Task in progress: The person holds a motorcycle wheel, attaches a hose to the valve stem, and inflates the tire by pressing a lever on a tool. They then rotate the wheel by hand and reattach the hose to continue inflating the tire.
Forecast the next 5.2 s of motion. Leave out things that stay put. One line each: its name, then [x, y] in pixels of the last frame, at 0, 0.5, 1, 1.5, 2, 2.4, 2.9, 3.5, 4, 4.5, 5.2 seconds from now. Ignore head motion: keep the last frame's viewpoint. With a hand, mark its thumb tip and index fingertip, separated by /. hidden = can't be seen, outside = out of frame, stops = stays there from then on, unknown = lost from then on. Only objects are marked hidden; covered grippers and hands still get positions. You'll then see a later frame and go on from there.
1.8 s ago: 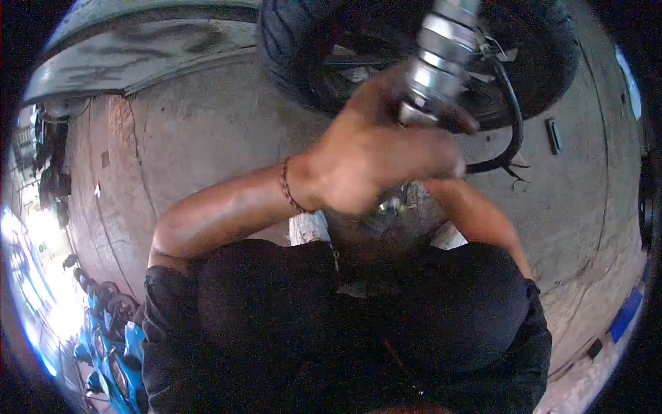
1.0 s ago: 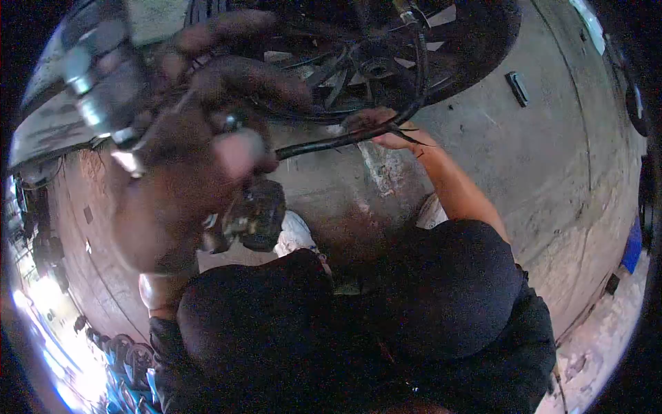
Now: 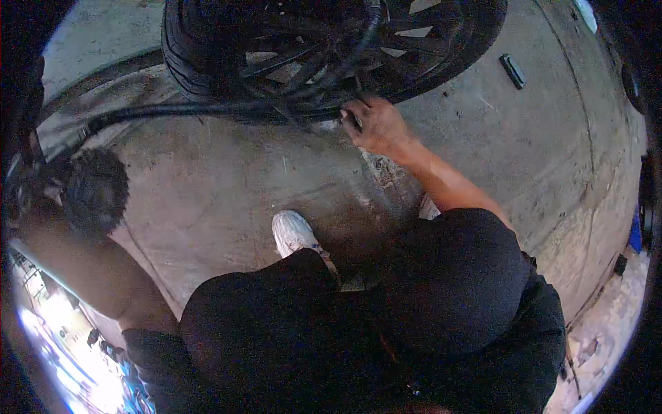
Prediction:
tire inflator gun with gauge and hose: [36, 181] hidden [31, 128] [29, 142] [30, 127] hidden hidden hidden hidden hidden hidden
right hand: [346, 121]/[349, 108] [323, 149]/[304, 129] [365, 149]/[345, 134] [338, 128]/[324, 131] [349, 115]/[332, 122] [358, 105]/[345, 116] [352, 114]/[337, 120] [349, 115]/[334, 117] [351, 111]/[342, 115] [542, 36]/[538, 17] unknown

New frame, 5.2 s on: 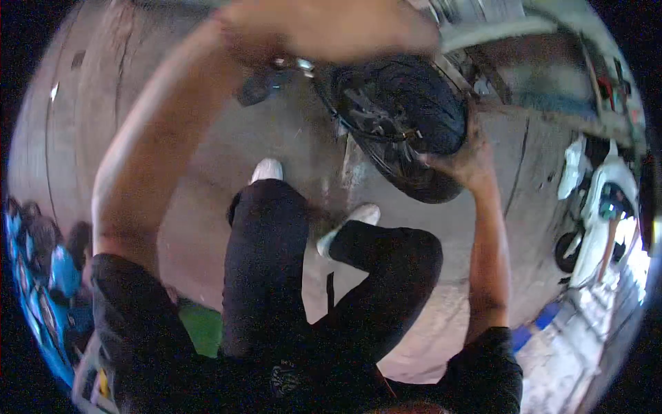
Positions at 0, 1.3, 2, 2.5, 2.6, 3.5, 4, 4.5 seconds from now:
black motorcycle wheel with tire: [398, 124] hidden [360, 260] [369, 205] [368, 207] [366, 231] [374, 234] [378, 236]
tire inflator gun with gauge and hose: [305, 64] [416, 304] [418, 189] [404, 242] [397, 242] [406, 172] [397, 133] [395, 142]
left hand: [446, 86]/[431, 23] [488, 327]/[502, 270] [443, 197]/[439, 163] [432, 248]/[428, 208] [425, 249]/[420, 215] [418, 174]/[405, 161] [432, 132]/[388, 124] [445, 142]/[397, 142]

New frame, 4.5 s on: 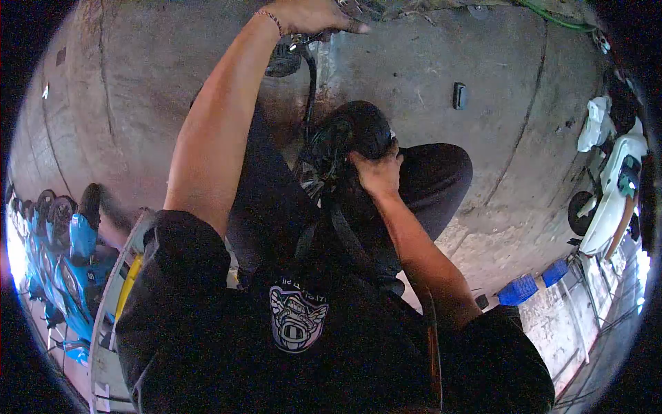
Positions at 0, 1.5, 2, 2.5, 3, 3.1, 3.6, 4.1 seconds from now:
black motorcycle wheel with tire: [341, 148] [304, 170] [307, 174] [220, 150] [325, 175] [321, 174] [312, 171] [314, 169]
tire inflator gun with gauge and hose: [308, 36] [330, 264] [398, 244] [451, 228] [420, 259] [419, 260] [429, 259] [429, 252]
left hand: [370, 26]/[319, 37] [372, 283]/[348, 211] [450, 267]/[415, 187] [396, 239]/[369, 142] [310, 220]/[294, 241] [293, 218]/[291, 252] [350, 203]/[317, 189] [357, 189]/[325, 174]
right hand: [351, 153]/[395, 134] [326, 134]/[363, 113] [362, 194]/[386, 168] [507, 238]/[472, 170] [484, 189]/[450, 160] [479, 192]/[450, 178] [488, 194]/[462, 190] [496, 187]/[464, 180]

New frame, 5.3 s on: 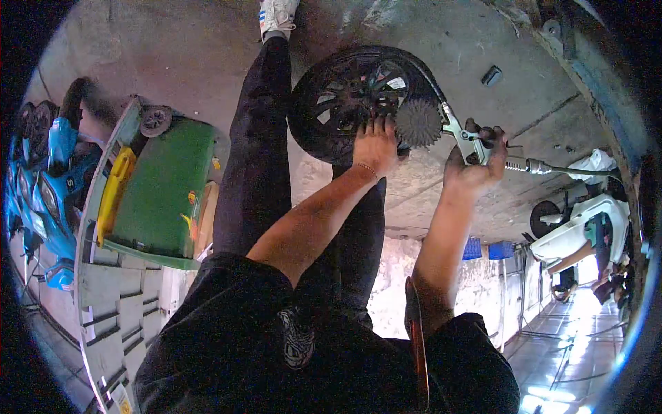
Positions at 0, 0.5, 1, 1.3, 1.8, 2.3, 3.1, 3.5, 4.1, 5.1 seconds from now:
tire inflator gun with gauge and hose: [469, 145] [461, 131] [468, 133] [470, 135] [470, 138] [471, 143] [472, 138] [473, 136] [473, 133] [473, 141]
left hand: [404, 151]/[385, 118] [386, 104]/[358, 92] [387, 70]/[382, 68] [378, 87]/[358, 82] [396, 136]/[371, 110] [386, 127]/[363, 103] [394, 124]/[365, 97] [389, 124]/[361, 96] [388, 125]/[358, 104] [405, 131]/[382, 112]
right hand: [508, 139]/[496, 128] [497, 123]/[488, 114] [503, 127]/[495, 118] [507, 129]/[499, 120] [510, 135]/[500, 122] [511, 137]/[501, 126] [508, 132]/[500, 122] [510, 126]/[500, 117] [507, 128]/[499, 118] [504, 136]/[495, 124]

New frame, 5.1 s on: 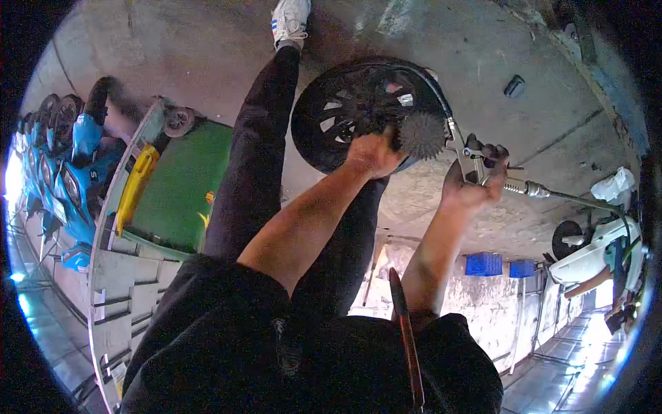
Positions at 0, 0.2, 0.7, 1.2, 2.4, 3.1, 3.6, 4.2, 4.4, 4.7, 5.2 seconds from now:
black motorcycle wheel with tire: [364, 114] [364, 112] [366, 113] [366, 111] [340, 98] [317, 64] [325, 62] [321, 58] [322, 59] [320, 57] [306, 59]
tire inflator gun with gauge and hose: [472, 166] [472, 161] [469, 165] [476, 168] [482, 185] [477, 209] [477, 201] [478, 198] [478, 197] [477, 198] [475, 193]
left hand: [406, 149]/[386, 127] [413, 151]/[402, 130] [413, 159]/[398, 131] [409, 163]/[391, 125] [363, 152]/[369, 110] [301, 130]/[336, 105] [287, 71]/[274, 69] [263, 67]/[271, 67] [252, 76]/[269, 71] [249, 76]/[269, 73] [245, 80]/[264, 80]
right hand: [508, 161]/[499, 146] [508, 158]/[500, 142] [502, 166]/[496, 149] [506, 172]/[503, 152] [519, 193]/[511, 175] [514, 218]/[510, 206] [514, 208]/[508, 193] [515, 206]/[509, 193] [514, 204]/[510, 191] [514, 208]/[510, 189] [513, 203]/[510, 183]

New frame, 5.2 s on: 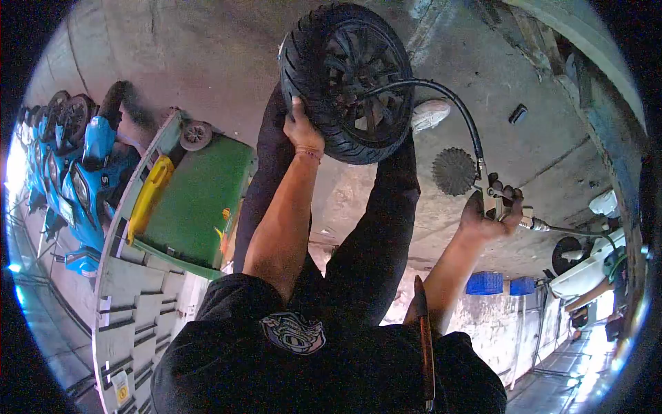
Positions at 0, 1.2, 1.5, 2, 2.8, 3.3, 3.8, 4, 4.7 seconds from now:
black motorcycle wheel with tire: [346, 83] [330, 83] [329, 80] [349, 56] [344, 87] [357, 88] [358, 89] [344, 93] [337, 83]
tire inflator gun with gauge and hose: [490, 199] [486, 189] [488, 195] [499, 207] [485, 211] [479, 215] [475, 225] [464, 221] [472, 210]
left hand: [292, 96]/[305, 97] [293, 98]/[297, 103] [294, 82]/[291, 93] [360, 41]/[319, 54] [339, 135]/[314, 114] [357, 105]/[342, 93] [332, 116]/[333, 107] [305, 123]/[320, 116] [304, 107]/[318, 104]
right hand: [520, 205]/[517, 189] [519, 196]/[513, 181] [511, 204]/[513, 185] [525, 220]/[525, 197] [515, 214]/[509, 210] [505, 222]/[499, 217] [503, 231]/[499, 221] [496, 226]/[489, 215] [507, 212]/[500, 198]

